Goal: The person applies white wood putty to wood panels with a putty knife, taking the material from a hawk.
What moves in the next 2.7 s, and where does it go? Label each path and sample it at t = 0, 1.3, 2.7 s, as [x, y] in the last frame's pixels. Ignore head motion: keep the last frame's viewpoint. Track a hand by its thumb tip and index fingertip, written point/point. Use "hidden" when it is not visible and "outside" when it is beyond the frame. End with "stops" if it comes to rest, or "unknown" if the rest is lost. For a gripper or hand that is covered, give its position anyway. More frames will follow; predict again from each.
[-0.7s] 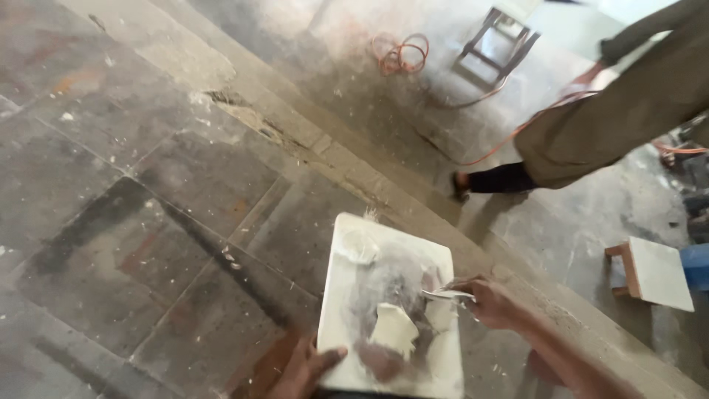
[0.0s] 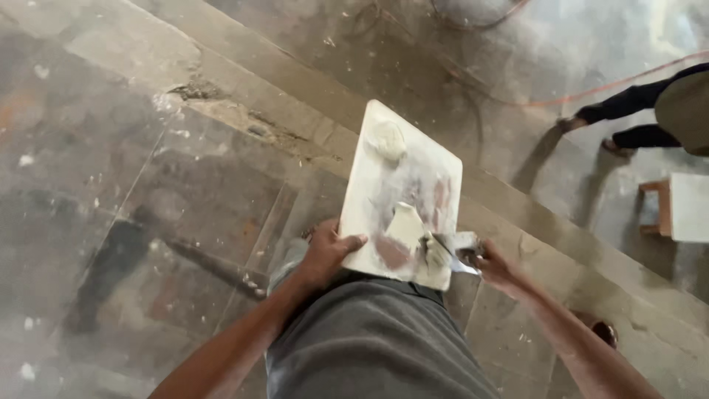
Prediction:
white square hawk board with putty: [402, 197] [406, 206] [365, 257]
metal putty knife: [458, 250] [399, 269] [375, 322]
left hand: [360, 256]/[363, 248] [369, 240]/[373, 231] [334, 305]/[332, 285]
right hand: [468, 265]/[465, 257] [422, 281]/[410, 265] [374, 334]/[371, 317]

